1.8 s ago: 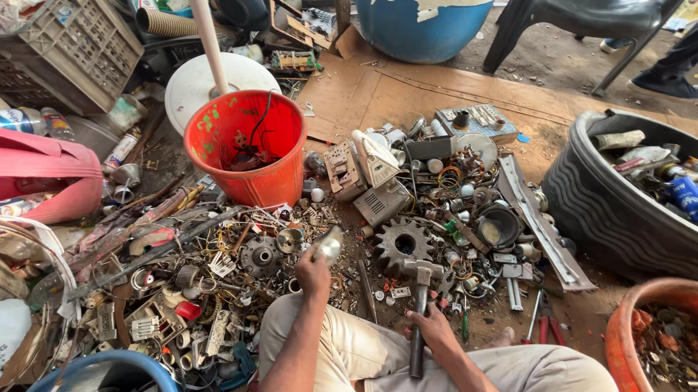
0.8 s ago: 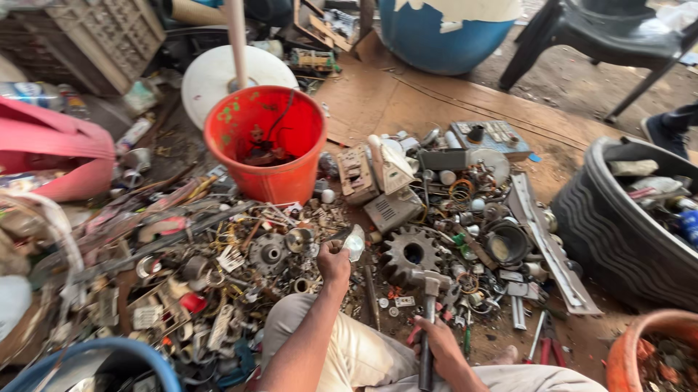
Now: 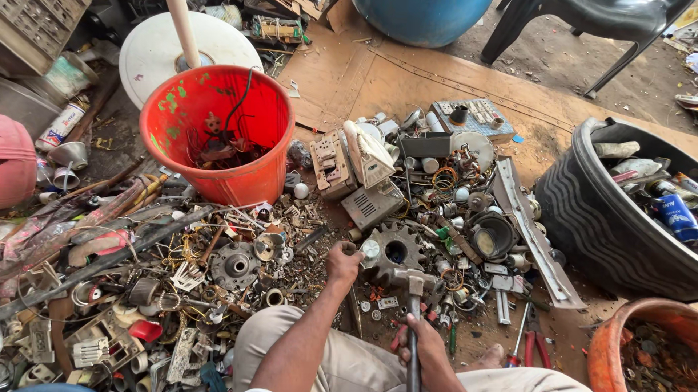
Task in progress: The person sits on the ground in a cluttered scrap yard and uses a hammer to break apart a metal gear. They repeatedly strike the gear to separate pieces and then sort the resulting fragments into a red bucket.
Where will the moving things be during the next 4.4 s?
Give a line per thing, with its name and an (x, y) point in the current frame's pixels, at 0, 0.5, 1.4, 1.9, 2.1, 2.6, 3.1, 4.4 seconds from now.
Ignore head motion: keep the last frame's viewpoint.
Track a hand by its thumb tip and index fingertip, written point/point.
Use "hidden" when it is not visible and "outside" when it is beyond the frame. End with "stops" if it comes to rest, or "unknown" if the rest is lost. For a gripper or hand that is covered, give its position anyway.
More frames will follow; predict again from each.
ball-peen hammer: (414, 316) (396, 265) (391, 265) (396, 261) (403, 262) (408, 257) (389, 304) (248, 262)
silvery light bulb housing: (369, 253) (367, 252) (366, 252) (371, 254) (372, 249) (373, 247) (312, 232) (207, 263)
left hand: (363, 254)/(355, 250) (361, 252)/(354, 246) (358, 254)/(354, 245) (368, 256)/(358, 249) (367, 256)/(358, 249) (366, 255)/(358, 248) (306, 245)/(305, 234) (201, 270)/(191, 265)
right hand: (412, 317)/(404, 322) (393, 280)/(405, 263) (392, 279)/(402, 261) (398, 277)/(402, 265) (399, 279)/(411, 261) (404, 277)/(417, 256) (383, 315)/(382, 312) (262, 280)/(264, 253)

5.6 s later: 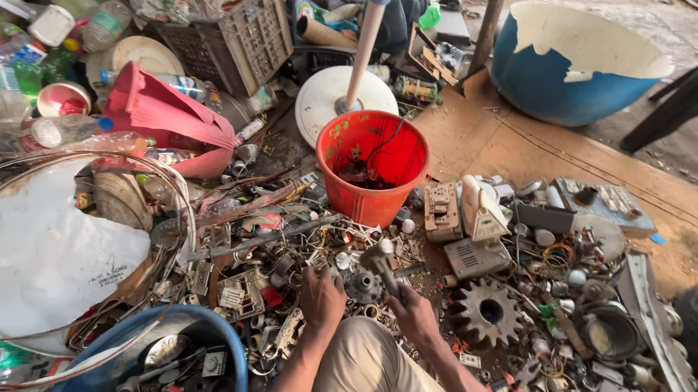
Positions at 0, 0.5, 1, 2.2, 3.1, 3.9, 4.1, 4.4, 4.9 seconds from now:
ball-peen hammer: (389, 282) (420, 328) (420, 332) (512, 359) (513, 342) (518, 341) (508, 339) (511, 338) (502, 341)
silvery light bulb housing: (342, 260) (342, 260) hidden (445, 289) (478, 305) (476, 308) (475, 308) (475, 305) (470, 305)
left hand: (339, 279)/(326, 270) (331, 287)/(324, 272) (343, 260)/(340, 253) (441, 290)/(439, 277) (474, 309)/(475, 291) (473, 317)/(473, 297) (475, 317)/(475, 297) (475, 315)/(472, 293) (470, 316)/(469, 297)
right hand: (391, 298)/(394, 286) (416, 345)/(420, 350) (414, 344)/(418, 349) (506, 381)/(505, 386) (511, 366)/(525, 349) (513, 360)/(533, 343) (510, 364)/(524, 347) (510, 361)/(524, 340) (506, 363)/(517, 342)

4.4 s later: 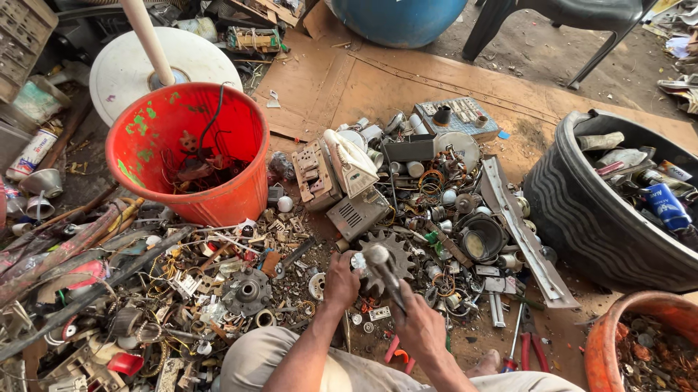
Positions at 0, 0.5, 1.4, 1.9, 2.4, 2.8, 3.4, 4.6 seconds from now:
left hand: (359, 272)/(352, 251) (357, 274)/(352, 255) (352, 268)/(354, 255) (357, 265)/(357, 259) (357, 270)/(356, 263) (350, 263)/(346, 258) (350, 264)/(347, 259) (351, 270)/(353, 268)

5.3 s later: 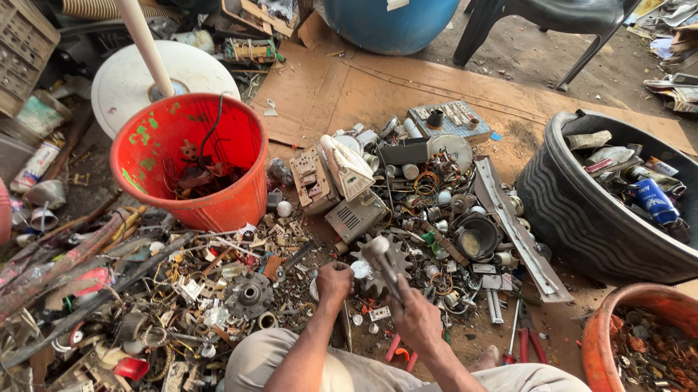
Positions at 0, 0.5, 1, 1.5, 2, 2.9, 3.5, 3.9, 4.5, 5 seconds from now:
ball-peen hammer: (389, 278) (380, 282) (386, 279) (396, 277) (394, 280) (417, 287) (416, 283) (411, 312) (415, 317) (415, 317)
silvery light bulb housing: (360, 269) (356, 272) (358, 272) (359, 271) (355, 267) hidden hidden (356, 287) (397, 322) (600, 220)
round cream plastic disc: (314, 290) (314, 290) (314, 290) (314, 290) (314, 290) (314, 290) (314, 290) (314, 290) (314, 290) (327, 284)
left hand: (350, 273)/(351, 272) (350, 272)/(350, 271) (347, 274)/(349, 273) (349, 268)/(350, 269) (350, 266)/(344, 259) (366, 266)/(369, 261) (365, 294)/(368, 293) (350, 290)/(348, 282) (381, 332)/(382, 320) (330, 293)/(322, 275)
right hand: (392, 300)/(403, 275) (388, 303)/(394, 279) (390, 299)/(400, 277) (397, 297)/(408, 275) (393, 301)/(402, 283) (418, 305)/(425, 295) (418, 302)/(421, 293) (413, 323)/(412, 327) (405, 331)/(398, 329) (595, 242)/(591, 241)

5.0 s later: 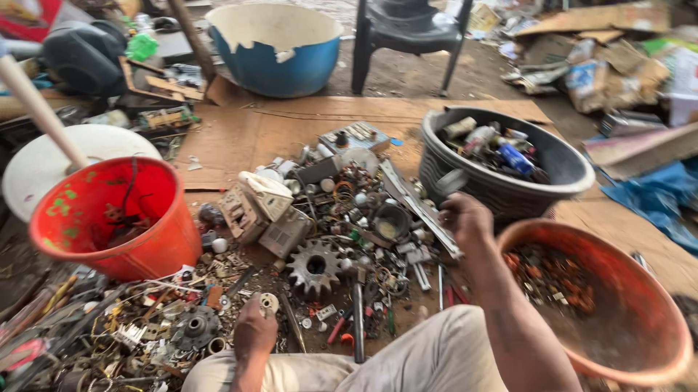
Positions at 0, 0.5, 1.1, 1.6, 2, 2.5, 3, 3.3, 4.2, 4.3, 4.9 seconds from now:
ball-peen hammer: (358, 310) (358, 310) (358, 310) (358, 310) (358, 310) (356, 305) (365, 298) (347, 289) (330, 285) (337, 287) (335, 287)
small white bulb base with metal cap: hidden hidden hidden (356, 208) (294, 303) (298, 280) (297, 278) stops
left hand: (267, 306)/(256, 292) (271, 302)/(266, 296) (270, 299)/(258, 293) (269, 296)/(260, 290) (294, 308)/(290, 291) (307, 287)/(291, 273) (302, 285)/(285, 271) (303, 283)/(287, 267) (299, 285)/(285, 267) stops
right hand: (453, 199)/(451, 199) (352, 287)/(351, 289) (368, 228)/(374, 219) (355, 210)/(355, 211) (305, 302)/(300, 310) (349, 312)/(365, 294) (354, 300)/(363, 300) (330, 290)/(342, 286) (319, 286)/(328, 280) (319, 292)/(324, 292) (315, 292)/(313, 285)

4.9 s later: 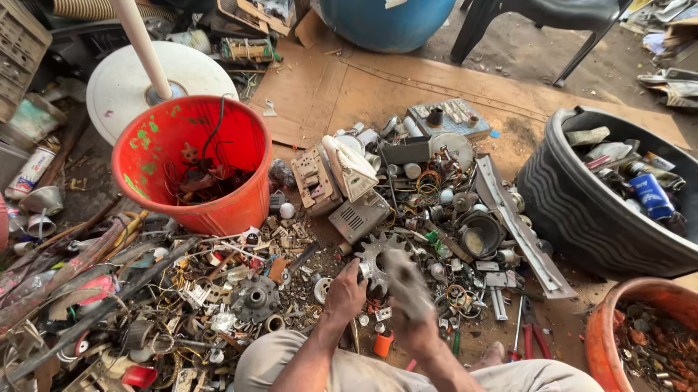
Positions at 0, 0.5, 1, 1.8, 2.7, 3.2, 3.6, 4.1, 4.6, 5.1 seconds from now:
ball-peen hammer: (409, 294) (407, 300) (402, 291) (390, 302) (397, 296) (392, 296) (384, 294) (388, 295) (408, 302) (408, 312)
left hand: (365, 280)/(355, 258) (366, 280)/(355, 260) (361, 277)/(352, 257) (349, 264)/(344, 264) (369, 280)/(359, 257) (365, 277)/(360, 259) (359, 281)/(359, 263) (363, 280)/(354, 259) (344, 281)/(346, 259) (365, 273)/(369, 258)
right hand: (392, 299)/(390, 289) (396, 300)/(396, 301) (392, 298)/(394, 296) (381, 302)/(383, 304) (392, 294)/(396, 296) (387, 299)/(398, 295) (382, 302)/(390, 297) (381, 306)/(388, 296) (400, 295)/(402, 307) (395, 306)/(397, 317)

